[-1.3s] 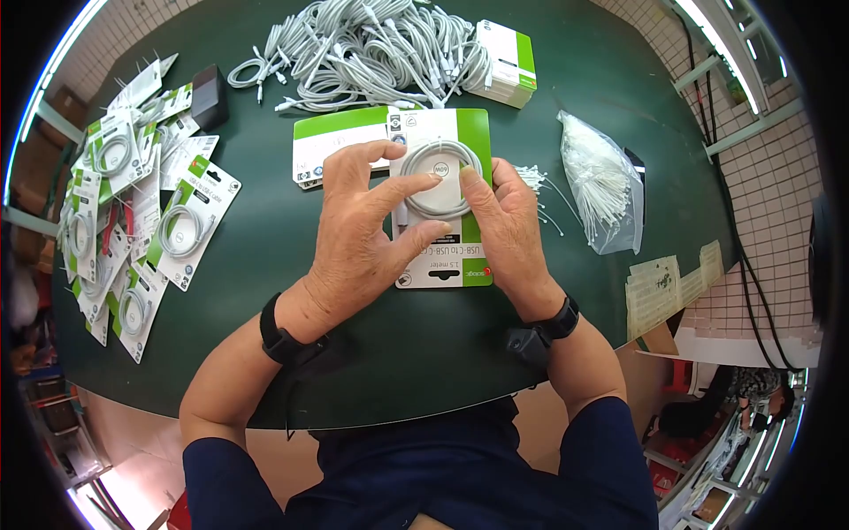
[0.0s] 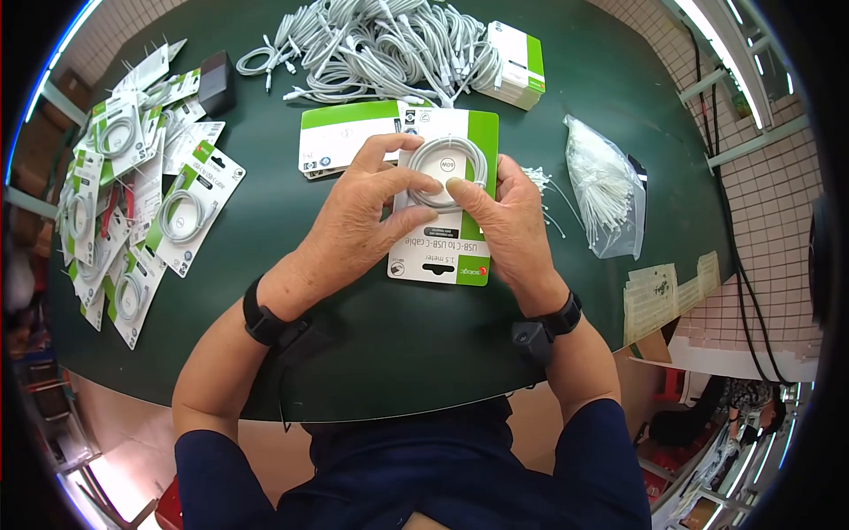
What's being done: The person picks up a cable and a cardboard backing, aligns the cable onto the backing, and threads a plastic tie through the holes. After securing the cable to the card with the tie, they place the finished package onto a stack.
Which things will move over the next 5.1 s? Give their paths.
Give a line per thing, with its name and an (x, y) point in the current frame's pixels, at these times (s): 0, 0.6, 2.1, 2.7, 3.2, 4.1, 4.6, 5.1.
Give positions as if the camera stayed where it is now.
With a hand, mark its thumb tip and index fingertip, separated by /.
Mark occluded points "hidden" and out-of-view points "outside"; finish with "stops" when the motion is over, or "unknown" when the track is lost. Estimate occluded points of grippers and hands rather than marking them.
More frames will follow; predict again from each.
green and white card with coiled cable: (444, 195) (447, 196) (439, 195) (440, 218) (449, 231) (421, 178) (413, 188) (450, 157)
left hand: (430, 215)/(431, 195) (435, 208)/(433, 192) (429, 193)/(430, 177) (438, 215)/(439, 201) (435, 214)/(466, 173) (419, 179)/(428, 154) (417, 196)/(437, 173) (404, 162)/(394, 126)
right hand: (451, 183)/(460, 160) (446, 191)/(454, 161) (458, 207)/(455, 179) (506, 159)/(503, 137) (458, 243)/(454, 205) (454, 213)/(457, 162) (439, 225)/(437, 179) (481, 181)/(479, 157)

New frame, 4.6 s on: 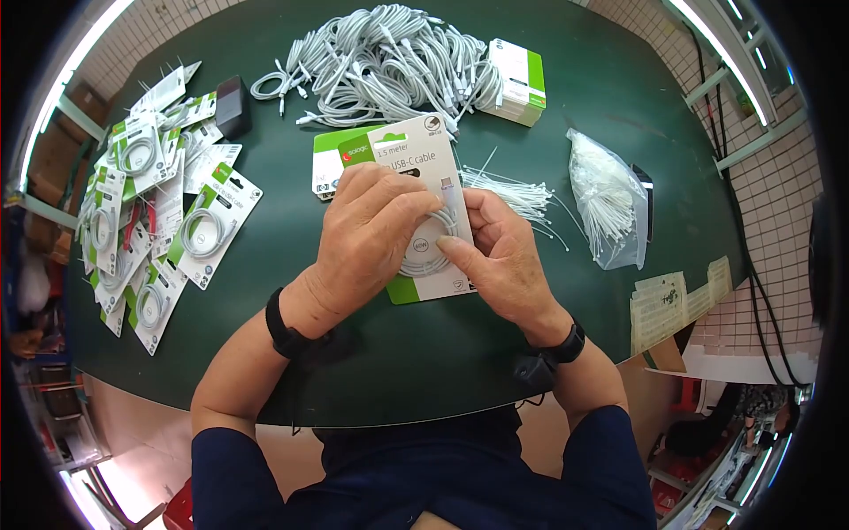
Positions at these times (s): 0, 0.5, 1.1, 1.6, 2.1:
green and white card with coiled cable: (414, 209) (447, 180) (455, 188) (438, 200) (466, 181)
left hand: (418, 217)/(434, 195) (404, 186)/(394, 153) (422, 197)/(438, 194) (415, 195)/(431, 183) (439, 217)/(436, 193)
right hand: (439, 243)/(437, 200) (476, 201)/(475, 177) (474, 202)/(465, 182) (460, 210)/(451, 191) (498, 182)/(477, 169)

